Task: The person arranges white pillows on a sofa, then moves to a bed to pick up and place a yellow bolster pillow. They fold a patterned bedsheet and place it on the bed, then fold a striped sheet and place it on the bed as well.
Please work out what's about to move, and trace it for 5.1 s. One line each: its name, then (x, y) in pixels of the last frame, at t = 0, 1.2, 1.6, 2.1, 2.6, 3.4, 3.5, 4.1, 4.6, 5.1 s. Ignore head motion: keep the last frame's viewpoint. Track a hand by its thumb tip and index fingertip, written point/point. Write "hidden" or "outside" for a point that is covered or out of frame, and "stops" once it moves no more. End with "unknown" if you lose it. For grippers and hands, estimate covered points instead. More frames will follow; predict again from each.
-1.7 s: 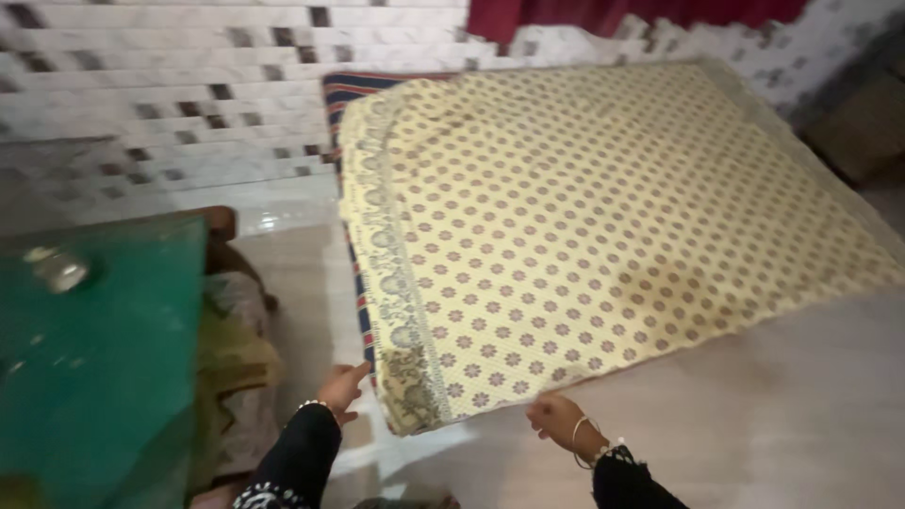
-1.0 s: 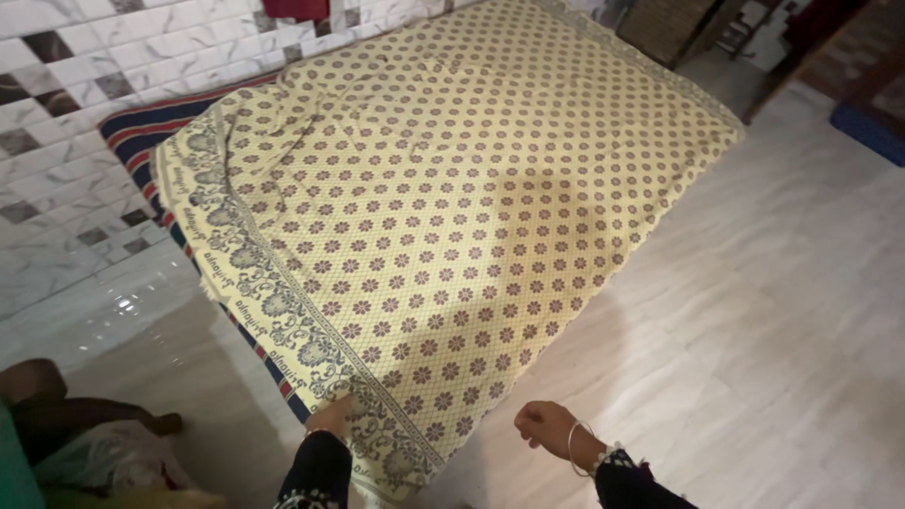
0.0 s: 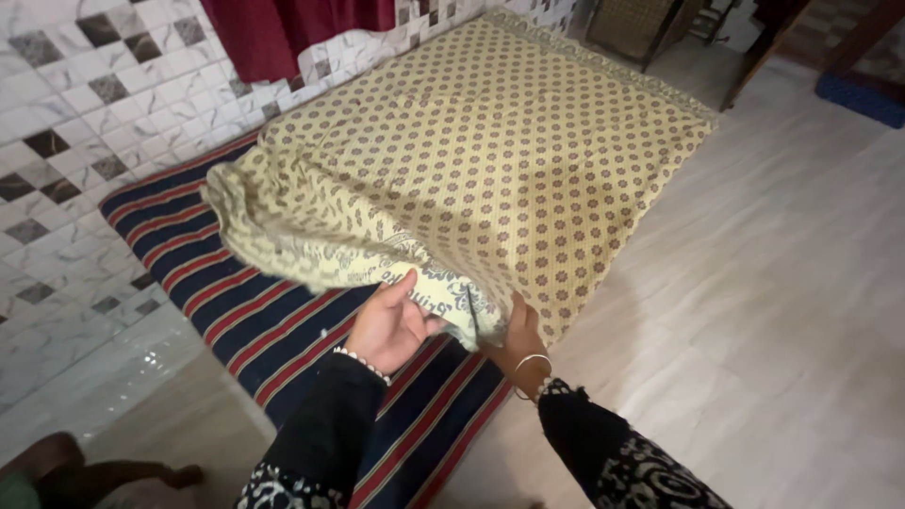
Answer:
yellow floral patterned bedsheet: (460, 191) (524, 112) (549, 93) (597, 73) (606, 63) (650, 66) (661, 64) (860, 64) (838, 75) (794, 59)
left hand: (409, 272)/(435, 267) (602, 125)/(597, 111) (649, 116)/(631, 97) (714, 28)/(703, 29) (732, 11)/(723, 13) outside outside outside outside outside
right hand: (478, 345)/(515, 294) (607, 212)/(613, 191) (663, 107)/(652, 105) (704, 84)/(700, 54) (680, 111)/(671, 107) (854, 53)/(857, 53) (898, 50)/(903, 50) outside outside outside

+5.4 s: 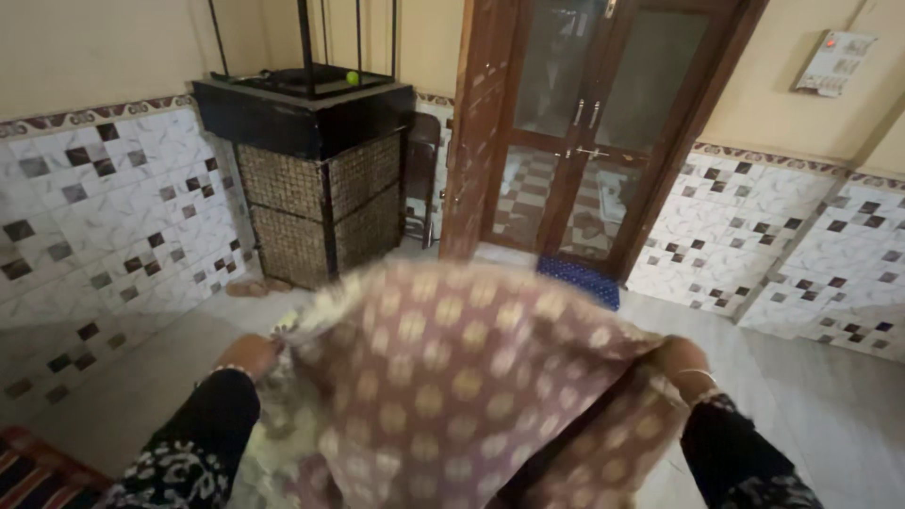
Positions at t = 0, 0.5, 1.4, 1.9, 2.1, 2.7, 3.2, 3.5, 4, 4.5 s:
yellow floral patterned bedsheet: (467, 389) (444, 425) (402, 416) (435, 380) (417, 386) (433, 403) (430, 364) (429, 496) (448, 408) (432, 339)
left hand: (266, 320)/(251, 330) (382, 328)/(366, 317) (373, 272)/(369, 258) (279, 257)/(267, 245) (256, 255)/(248, 251) (282, 333)/(272, 331) (297, 316)/(284, 307) (309, 401)/(293, 399) (313, 392)/(301, 377) (264, 248)/(258, 226)
right hand: (656, 335)/(664, 338) (521, 301)/(523, 292) (418, 461)/(429, 444) (559, 296)/(572, 271) (542, 335)/(548, 308) (576, 326)/(574, 311) (584, 255)/(586, 244) (583, 336)/(584, 330) (576, 312)/(577, 305) (607, 222)/(613, 209)

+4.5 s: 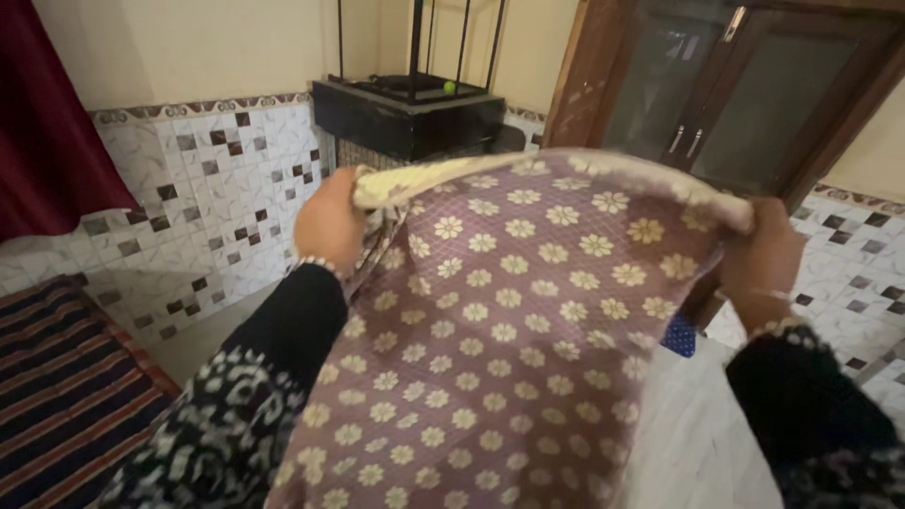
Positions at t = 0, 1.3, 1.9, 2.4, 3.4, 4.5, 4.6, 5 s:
yellow floral patterned bedsheet: (495, 332) (499, 410) (478, 446) (469, 367) (469, 338) (553, 315) (563, 323) (475, 359)
left hand: (355, 212)/(354, 191) (349, 316)/(342, 314) (332, 314)/(327, 308) (215, 253)/(199, 242) (482, 241)/(481, 216) (469, 330)/(467, 324) (444, 301)/(440, 296) (488, 281)/(503, 270)
right hand: (721, 246)/(731, 232) (674, 352)/(679, 346) (653, 404)/(639, 391) (725, 302)/(747, 311) (491, 360)/(515, 294) (624, 264)/(603, 260) (640, 283)/(627, 281) (536, 348)/(578, 291)

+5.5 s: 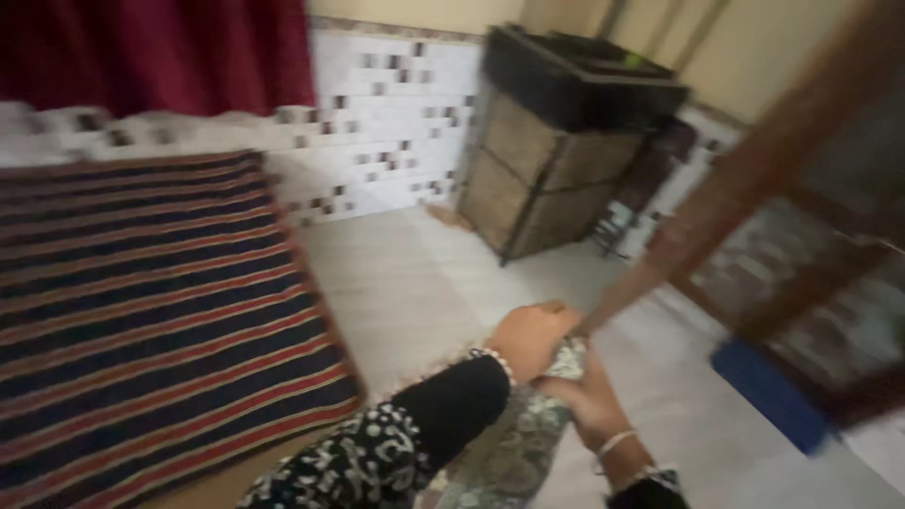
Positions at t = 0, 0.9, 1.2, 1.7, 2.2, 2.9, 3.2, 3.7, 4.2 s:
yellow floral patterned bedsheet: (516, 438) (214, 243) outside outside outside outside outside (234, 258) (168, 225)
left hand: (557, 340)/(570, 329) outside outside unknown
right hand: (540, 382)/(553, 334) (158, 381)/(156, 333) outside outside (75, 280)/(93, 273) outside outside (260, 220)/(301, 226) (135, 204)/(177, 190)

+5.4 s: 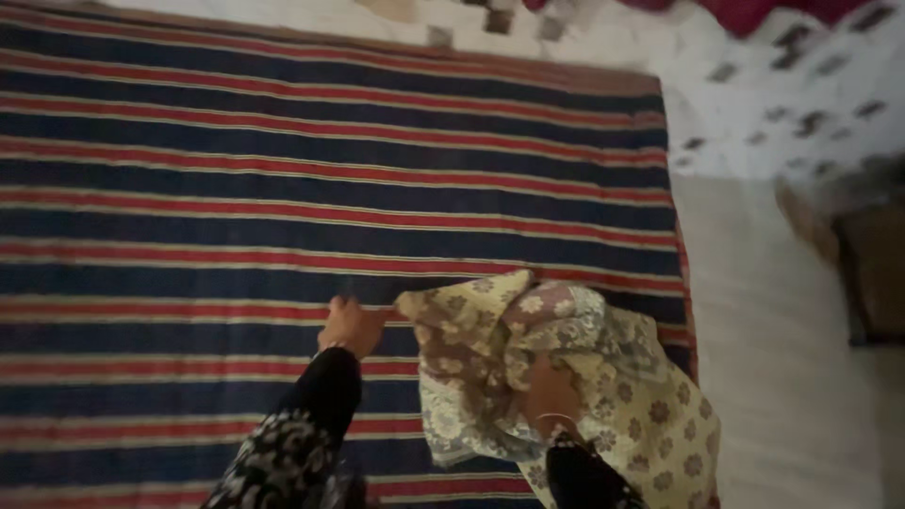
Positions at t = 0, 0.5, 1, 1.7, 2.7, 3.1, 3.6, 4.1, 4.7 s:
yellow floral patterned bedsheet: (566, 382) (502, 366) (247, 385) outside (719, 354) (352, 410) outside (306, 437) outside
left hand: (386, 309)/(352, 306) outside outside outside (256, 392)/(270, 371) outside outside outside outside
right hand: (524, 390)/(548, 360) (479, 334)/(532, 294) (68, 480)/(65, 374) outside (751, 334)/(874, 369) (209, 435)/(237, 384) outside (315, 391)/(456, 304) outside

